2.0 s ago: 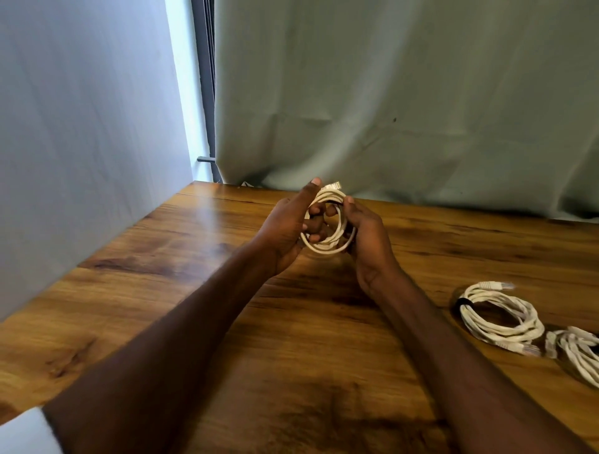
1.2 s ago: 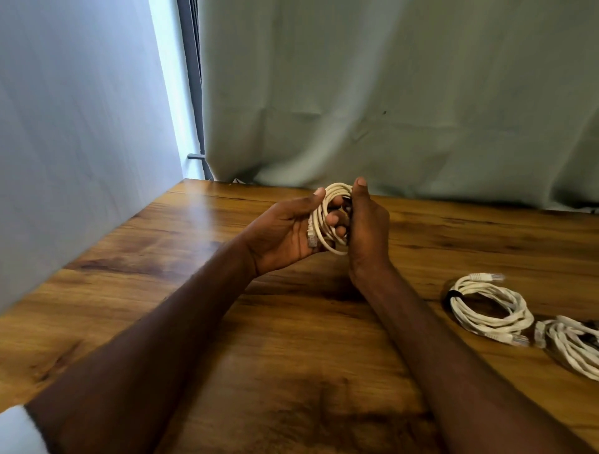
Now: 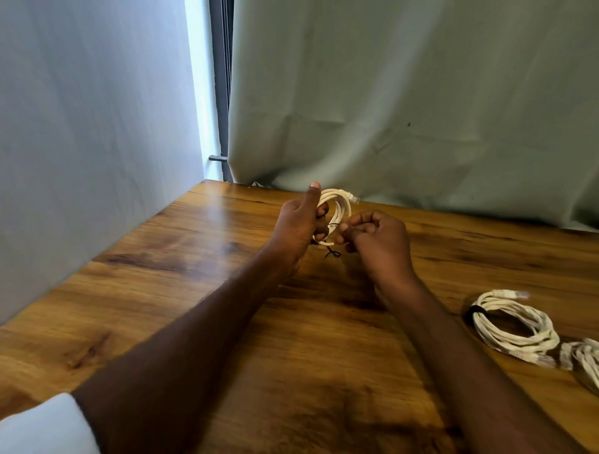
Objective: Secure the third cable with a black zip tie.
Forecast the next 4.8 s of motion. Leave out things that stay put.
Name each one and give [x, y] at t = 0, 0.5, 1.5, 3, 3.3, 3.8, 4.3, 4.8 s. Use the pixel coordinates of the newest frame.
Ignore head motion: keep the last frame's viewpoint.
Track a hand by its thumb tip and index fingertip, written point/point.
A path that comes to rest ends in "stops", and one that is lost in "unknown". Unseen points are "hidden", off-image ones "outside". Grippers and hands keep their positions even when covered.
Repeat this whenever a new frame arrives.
coiled white ethernet cable: [331, 216] [355, 221] [307, 216] [301, 220] [316, 230] [324, 230] [324, 229] [299, 222]
black zip tie: [330, 248] [360, 242] [320, 206] [304, 207] [301, 203] [329, 203] [331, 232] [319, 213]
left hand: [317, 184]/[326, 212] [343, 192]/[347, 231] [293, 182]/[310, 195] [285, 185]/[302, 197] [313, 192]/[323, 208] [323, 202]/[329, 212] [319, 191]/[322, 213] [288, 184]/[303, 197]
right hand: [342, 224]/[345, 224] [346, 227]/[344, 226] [344, 205]/[347, 200] [353, 227]/[357, 213] [319, 224]/[312, 207] [331, 231]/[332, 212] [331, 219]/[322, 226] [328, 213]/[320, 222]

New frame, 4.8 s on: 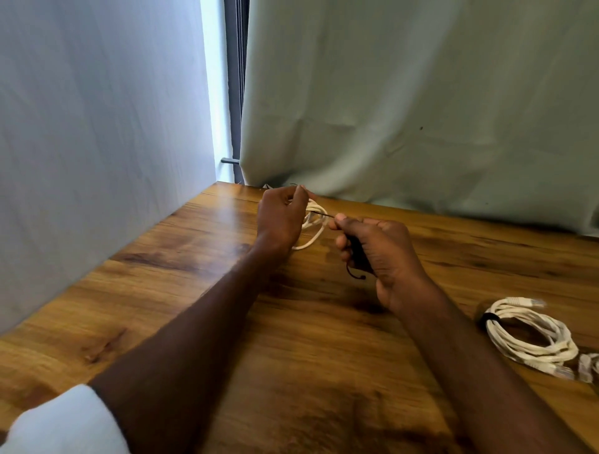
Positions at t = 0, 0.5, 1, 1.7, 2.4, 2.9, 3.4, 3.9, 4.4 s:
coiled white ethernet cable: [310, 225] [299, 224] [331, 233] [344, 246] [343, 246] [341, 245] [339, 246] [331, 253] [336, 256]
black zip tie: [329, 216] [330, 202] [355, 247] [359, 261] [356, 264] [355, 269] [343, 268] [331, 245] [337, 242]
left hand: [299, 186]/[314, 200] [290, 186]/[303, 199] [337, 203]/[342, 207] [357, 217]/[356, 227] [358, 220]/[361, 223] [353, 219]/[355, 222] [350, 223]/[352, 230] [345, 221]/[345, 234] [355, 222]/[355, 232]
right hand: [339, 216]/[331, 225] [366, 194]/[355, 183] [382, 199]/[367, 194] [375, 202]/[365, 210] [371, 207]/[360, 216] [364, 217]/[357, 226] [370, 216]/[359, 212] [362, 222]/[358, 219] [366, 218]/[362, 219]

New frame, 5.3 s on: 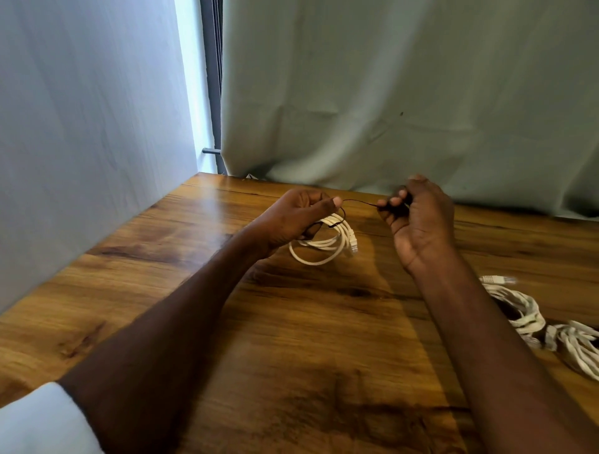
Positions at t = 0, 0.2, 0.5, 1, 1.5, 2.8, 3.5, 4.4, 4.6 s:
coiled white ethernet cable: [322, 239] [323, 238] [317, 235] [317, 229] [323, 231] [326, 219] [334, 214] [332, 213] [328, 218]
black zip tie: [344, 206] [340, 206] [332, 188] [336, 185] [341, 185] [332, 185] [347, 197] [338, 209] [336, 204]
left hand: [335, 202]/[336, 218] [333, 201]/[328, 219] [331, 196]/[329, 209] [328, 187]/[324, 200] [330, 187]/[327, 202] [323, 188]/[331, 200] [322, 202]/[335, 190] [319, 199]/[324, 190] [317, 208]/[325, 195]
right hand: [404, 185]/[405, 181] [357, 177]/[358, 185] [332, 206]/[334, 209] [327, 210]/[332, 213] [328, 213]/[336, 220] [352, 195]/[347, 197] [352, 205]/[344, 189] [345, 219]/[344, 220] [345, 208]/[340, 220]

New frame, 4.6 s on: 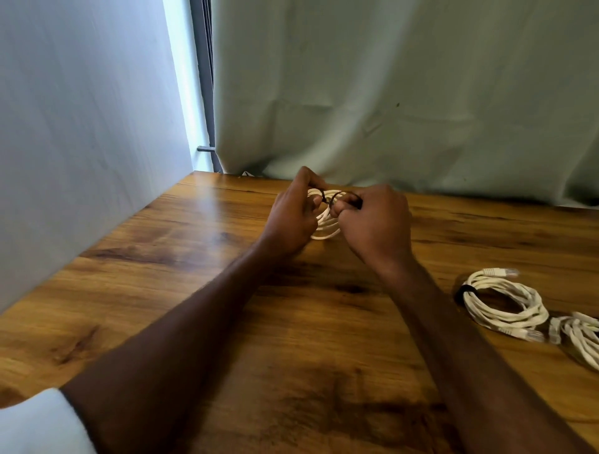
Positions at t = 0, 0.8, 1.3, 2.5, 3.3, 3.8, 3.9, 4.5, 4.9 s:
coiled white ethernet cable: [324, 214] [372, 235] [354, 227] [315, 214] [319, 217] [313, 217] [314, 217] [317, 219] [351, 229]
black zip tie: [331, 199] [375, 213] [350, 200] [311, 203] [336, 200] [328, 204] [326, 201] [339, 185] [361, 193]
left hand: [313, 204]/[321, 190] [374, 227]/[375, 204] [350, 205]/[352, 196] [312, 197]/[321, 197] [317, 201]/[317, 191] [315, 197]/[313, 194] [312, 196]/[313, 195] [314, 198]/[320, 192] [349, 221]/[346, 191]
right hand: [341, 203]/[336, 216] [372, 196]/[379, 209] [350, 215]/[353, 232] [308, 211]/[324, 206] [355, 191]/[357, 192] [342, 208]/[324, 200] [336, 212]/[319, 207] [343, 199]/[331, 196] [359, 194]/[353, 189]

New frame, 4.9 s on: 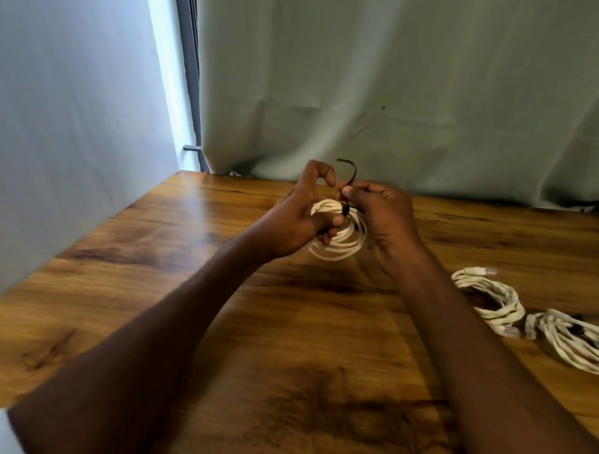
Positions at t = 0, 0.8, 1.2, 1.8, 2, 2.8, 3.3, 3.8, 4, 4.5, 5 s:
coiled white ethernet cable: [338, 229] [316, 220] [307, 219] [319, 231] [335, 238] [318, 220] [310, 226] [311, 219] [315, 220] [318, 224] [320, 230]
black zip tie: [347, 194] [320, 194] [315, 192] [328, 203] [342, 210] [314, 192] [310, 205] [310, 199] [315, 201] [322, 203] [324, 206]
left hand: [336, 221]/[333, 191] [314, 201]/[312, 188] [307, 197]/[316, 198] [318, 221]/[329, 208] [329, 225]/[329, 202] [313, 198]/[315, 195] [304, 202]/[314, 216] [307, 200]/[317, 209] [311, 204]/[322, 210] [318, 204]/[336, 211] [321, 207]/[337, 213]
right hand: [345, 194]/[340, 190] [325, 196]/[323, 192] [321, 204]/[319, 190] [325, 194]/[325, 189] [335, 191]/[337, 192] [323, 195]/[325, 195] [321, 210]/[313, 206] [317, 199]/[319, 194] [322, 199]/[325, 192] [327, 206]/[333, 202] [330, 207]/[335, 202]

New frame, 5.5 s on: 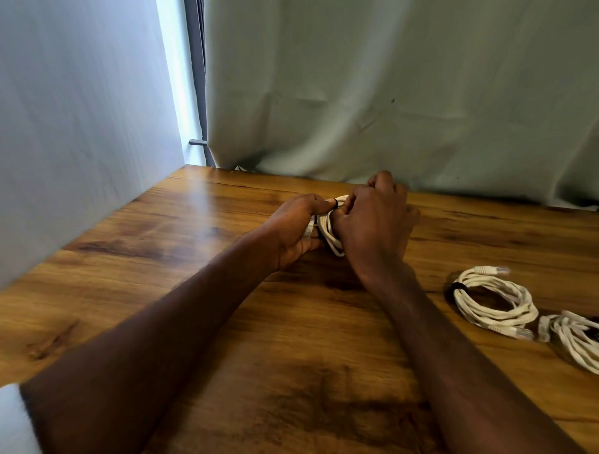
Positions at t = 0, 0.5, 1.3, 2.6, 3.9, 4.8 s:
right hand: [343, 205]/[354, 197] [338, 205]/[335, 196] [335, 204]/[335, 192] [337, 205]/[339, 199] [336, 198]/[338, 190] [338, 210]/[345, 208]

